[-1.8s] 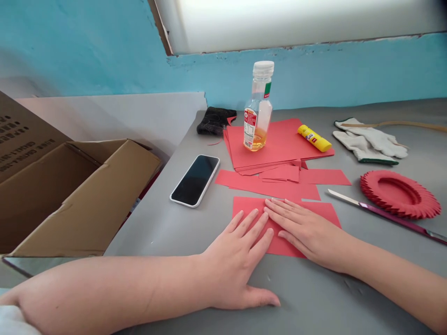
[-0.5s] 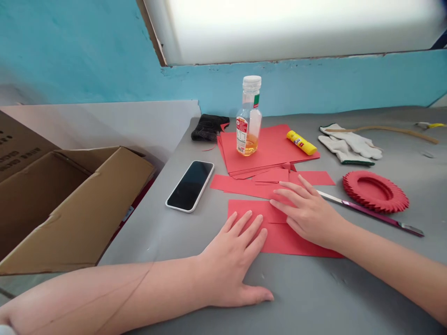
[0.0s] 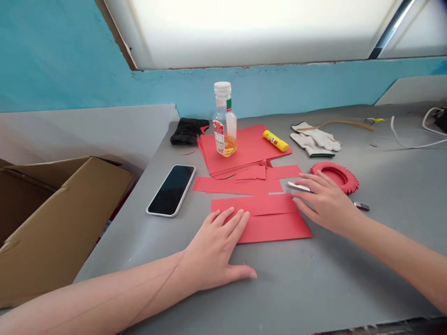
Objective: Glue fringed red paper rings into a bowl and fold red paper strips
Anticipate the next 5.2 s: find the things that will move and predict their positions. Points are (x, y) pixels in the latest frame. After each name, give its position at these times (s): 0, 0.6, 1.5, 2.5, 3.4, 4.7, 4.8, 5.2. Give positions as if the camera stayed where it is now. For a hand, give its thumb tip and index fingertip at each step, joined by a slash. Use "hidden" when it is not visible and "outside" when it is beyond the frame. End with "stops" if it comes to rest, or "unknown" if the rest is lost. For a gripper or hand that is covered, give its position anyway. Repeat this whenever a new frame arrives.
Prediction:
folded red paper sheet: (260, 218) (256, 217) (251, 217) (257, 217) (254, 221) (238, 214) stops
left hand: (258, 280)/(250, 218) (279, 274)/(267, 212) (244, 262)/(247, 213) (274, 244)/(265, 198) (236, 223)/(243, 193) (220, 228)/(223, 212) (220, 227)/(224, 212) (221, 222)/(232, 199)
right hand: (295, 201)/(288, 198) (268, 227)/(255, 207) (251, 214)/(241, 201) (268, 213)/(258, 198) (262, 214)/(249, 198) (253, 222)/(245, 205) (253, 221)/(246, 203) (255, 216)/(247, 200)

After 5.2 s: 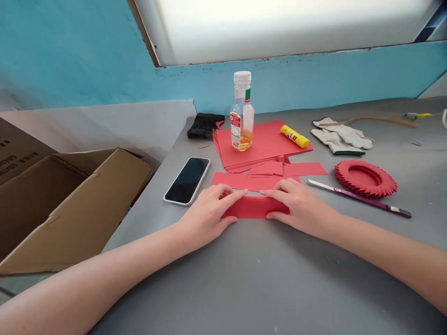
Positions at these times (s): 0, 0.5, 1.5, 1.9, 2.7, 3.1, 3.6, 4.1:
folded red paper sheet: (252, 207) (256, 208) (256, 211) (254, 210) (256, 209) (257, 209) (259, 209) (264, 208)
left hand: (235, 214)/(247, 192) (255, 270)/(250, 217) unknown
right hand: (271, 211)/(262, 195) (268, 215)/(263, 203) (257, 200)/(264, 203) (256, 201)/(264, 204) (264, 199)/(271, 201) (273, 197)/(273, 201) (275, 252)/(251, 218) (318, 243)/(295, 222)

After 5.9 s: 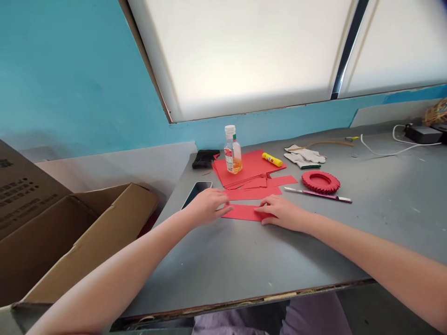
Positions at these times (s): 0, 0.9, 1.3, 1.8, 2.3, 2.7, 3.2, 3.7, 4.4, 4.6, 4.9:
folded red paper sheet: (246, 212) (246, 193) (251, 188) (227, 173) (243, 188) (238, 198) (236, 206) (230, 205) (248, 209) stops
purple-handled knife: (318, 195) (318, 195) (314, 195) (308, 196) (300, 193) (290, 189) (287, 212) (286, 214) (300, 198) (302, 198) (307, 210)
right hand: (262, 222)/(253, 211) (272, 185)/(273, 187) unknown

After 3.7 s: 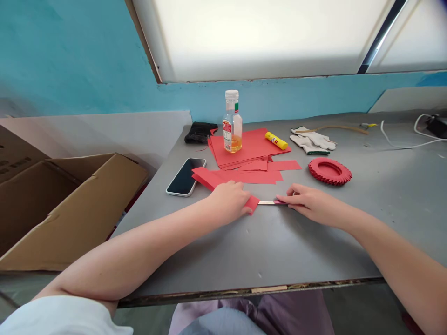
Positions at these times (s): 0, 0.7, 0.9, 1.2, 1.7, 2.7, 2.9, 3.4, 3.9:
folded red paper sheet: (223, 187) (244, 194) stops
purple-handled knife: (285, 202) (305, 186) (306, 187) (314, 202) stops
smartphone in white case: (186, 177) (186, 177) (189, 174) (189, 177) (205, 189) stops
left hand: (253, 210)/(244, 201) (234, 181)/(226, 164) (207, 172)/(193, 161) (201, 169)/(181, 152) (190, 152)/(202, 159) (178, 151)/(208, 157) (180, 152)/(207, 158) (178, 152)/(204, 158) (181, 154)/(208, 159)
right hand: (291, 204)/(276, 203) (300, 185)/(292, 179) (300, 179)/(292, 174) (292, 172)/(284, 166) (205, 192)/(204, 185) (206, 204)/(210, 180) (211, 192)/(211, 180) (213, 191)/(211, 181) (217, 190)/(212, 181)

